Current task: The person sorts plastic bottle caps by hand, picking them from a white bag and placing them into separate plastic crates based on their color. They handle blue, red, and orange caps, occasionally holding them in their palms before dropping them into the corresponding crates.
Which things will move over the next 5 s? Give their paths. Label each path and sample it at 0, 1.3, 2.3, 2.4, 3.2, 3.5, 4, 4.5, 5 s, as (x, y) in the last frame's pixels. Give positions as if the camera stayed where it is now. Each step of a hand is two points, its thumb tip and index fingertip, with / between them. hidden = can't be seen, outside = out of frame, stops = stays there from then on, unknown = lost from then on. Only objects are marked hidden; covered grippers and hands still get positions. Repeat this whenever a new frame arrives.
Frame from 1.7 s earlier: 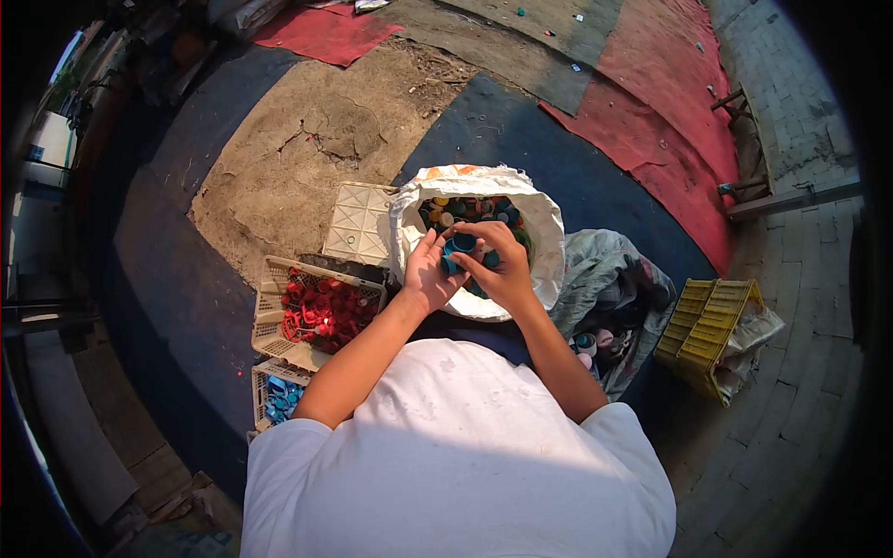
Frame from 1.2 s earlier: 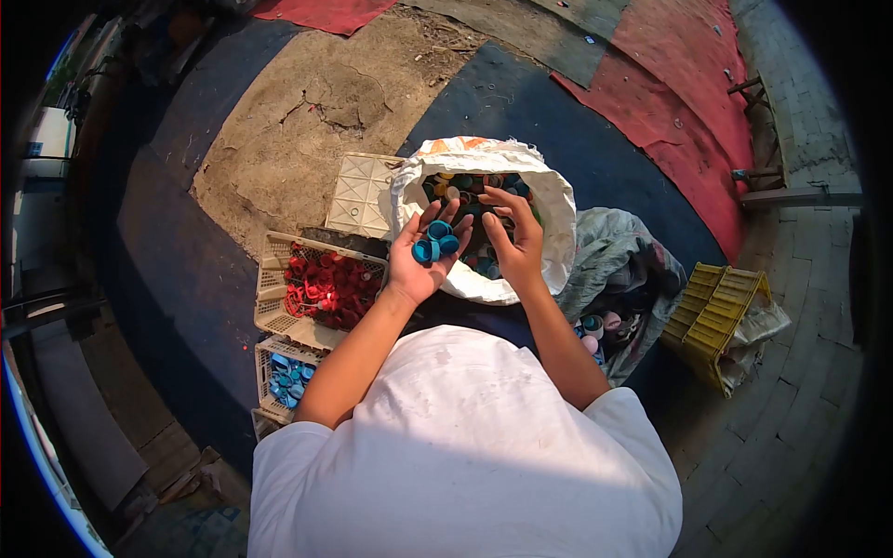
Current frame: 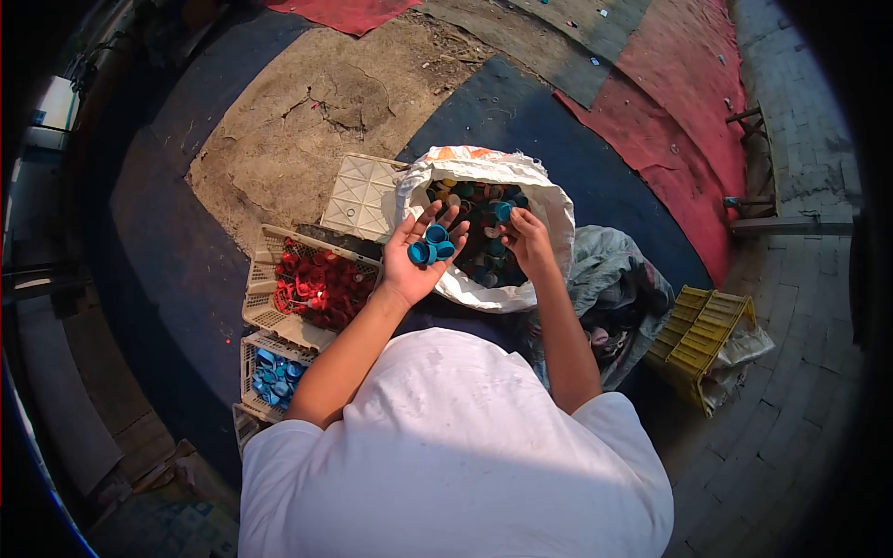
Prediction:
handful of teal bottle caps: (431, 246) (442, 238) (451, 251) (446, 260) (342, 370) (292, 432) (295, 449) (311, 436) hidden
left hand: (414, 214)/(437, 203) (425, 213)/(450, 203) (418, 236)/(441, 209) (411, 246)/(434, 218) (309, 376)/(314, 353) (273, 435)/(271, 420) (281, 456)/(279, 445) (301, 448)/(304, 436) (302, 449)/(307, 436)
right hand: (513, 212)/(505, 212) (521, 203)/(512, 196) (462, 222)/(464, 195) (449, 235)/(457, 203) (341, 377)/(330, 322) (291, 442)/(273, 397) (284, 436)/(281, 426) (305, 427)/(309, 426) (315, 423)/(322, 420)

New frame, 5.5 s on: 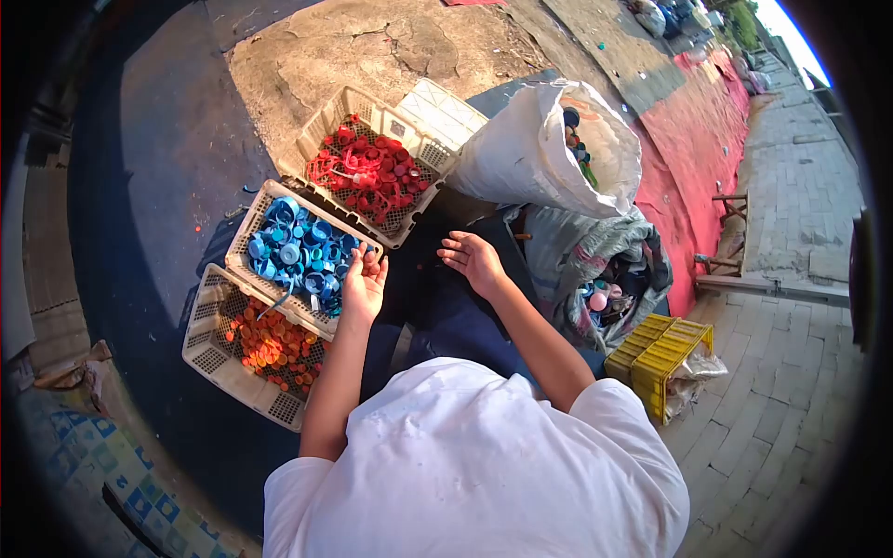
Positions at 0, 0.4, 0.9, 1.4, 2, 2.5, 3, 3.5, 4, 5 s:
left hand: (352, 251)/(362, 246) (463, 215)/(460, 183) (552, 157)/(557, 154) (595, 129)/(603, 120) (556, 108)/(591, 102) (604, 88)/(615, 87) (537, 136)/(542, 135) (523, 130)/(528, 129) (520, 136)/(524, 133) (634, 155)/(632, 147)
right hand: (462, 234)/(452, 235) (535, 229)/(535, 205) (587, 192)/(581, 176) (622, 168)/(622, 160) (610, 198)/(619, 159) (588, 150)/(589, 140) (534, 100)/(536, 85) (524, 97)/(523, 89) (539, 108)/(543, 91) (643, 155)/(635, 151)

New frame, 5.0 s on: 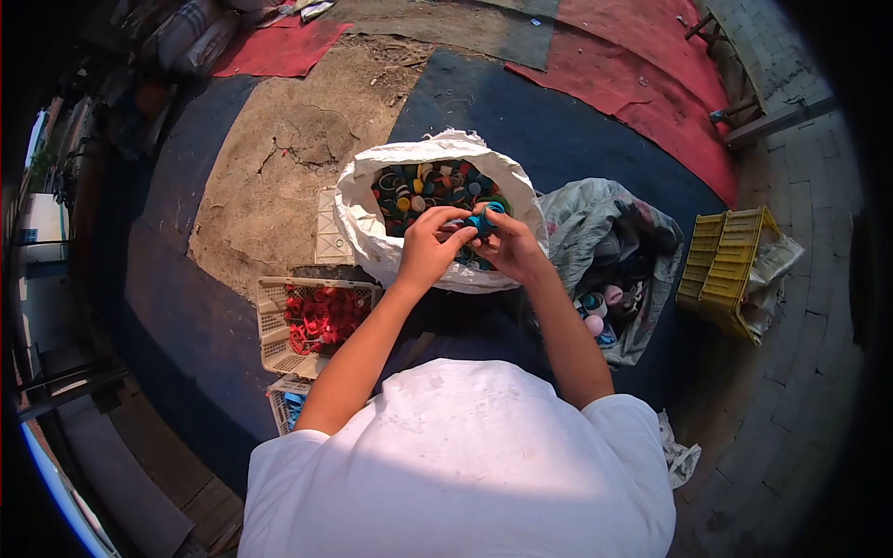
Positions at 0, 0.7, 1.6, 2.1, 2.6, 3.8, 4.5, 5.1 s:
handful of teal bottle caps: (483, 219) (481, 220) (474, 212) (462, 215) (456, 214) (445, 225) (439, 228) (404, 263)
left hand: (472, 230)/(469, 214) (454, 215)/(451, 213) (452, 191)/(467, 192) (428, 193)/(450, 187) (421, 196)/(444, 188) (421, 203)/(439, 191) (418, 205)/(436, 197) (383, 243)/(399, 228)
right hand: (490, 210)/(480, 211) (497, 206)/(480, 209) (478, 207)/(466, 200) (475, 204)/(463, 198) (474, 199)/(463, 192) (461, 204)/(455, 205) (463, 202)/(465, 184) (447, 182)/(456, 175)

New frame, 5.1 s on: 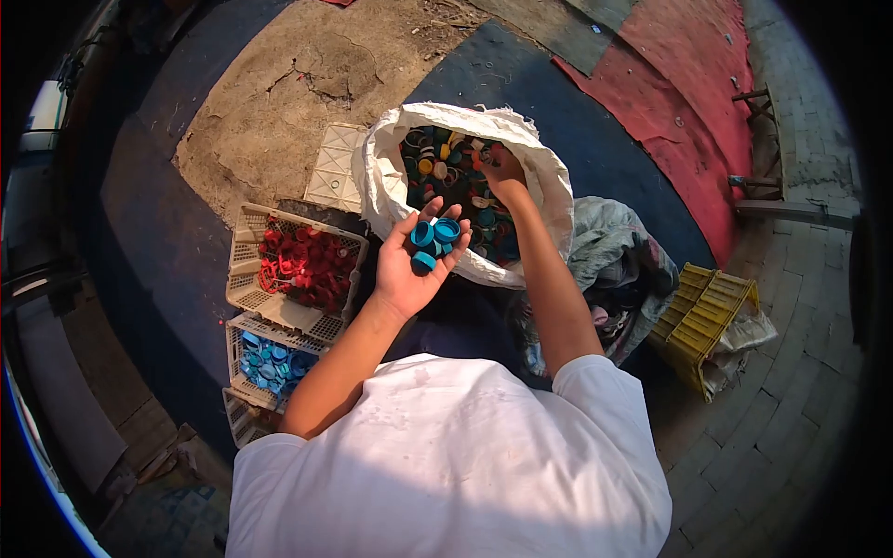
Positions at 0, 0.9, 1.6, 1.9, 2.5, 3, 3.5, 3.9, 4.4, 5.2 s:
handful of teal bottle caps: (433, 241) (414, 251) (435, 236) (433, 223) (416, 210) (342, 252) (258, 350) (255, 414) (271, 410) hidden
large dark blue cap: hidden hidden (506, 211) (500, 210) (460, 205) (372, 231) (265, 338) (254, 404) hidden hidden
left hand: (415, 213)/(437, 201) (396, 225)/(419, 213) (421, 207)/(443, 198) (414, 197)/(436, 185) (383, 186)/(415, 158) (304, 245)/(321, 209) (242, 365)/(232, 336) (246, 427)/(237, 411) (262, 421)/(257, 408) (251, 419)/(258, 400)
right hand: (482, 160)/(491, 155) (475, 138)/(481, 124) (519, 212)/(507, 194) (506, 217)/(496, 186) (496, 211)/(472, 168) (401, 221)/(385, 193) (258, 328)/(248, 309) (247, 399)/(242, 392) (263, 399)/(263, 388) (258, 394)/(260, 387)

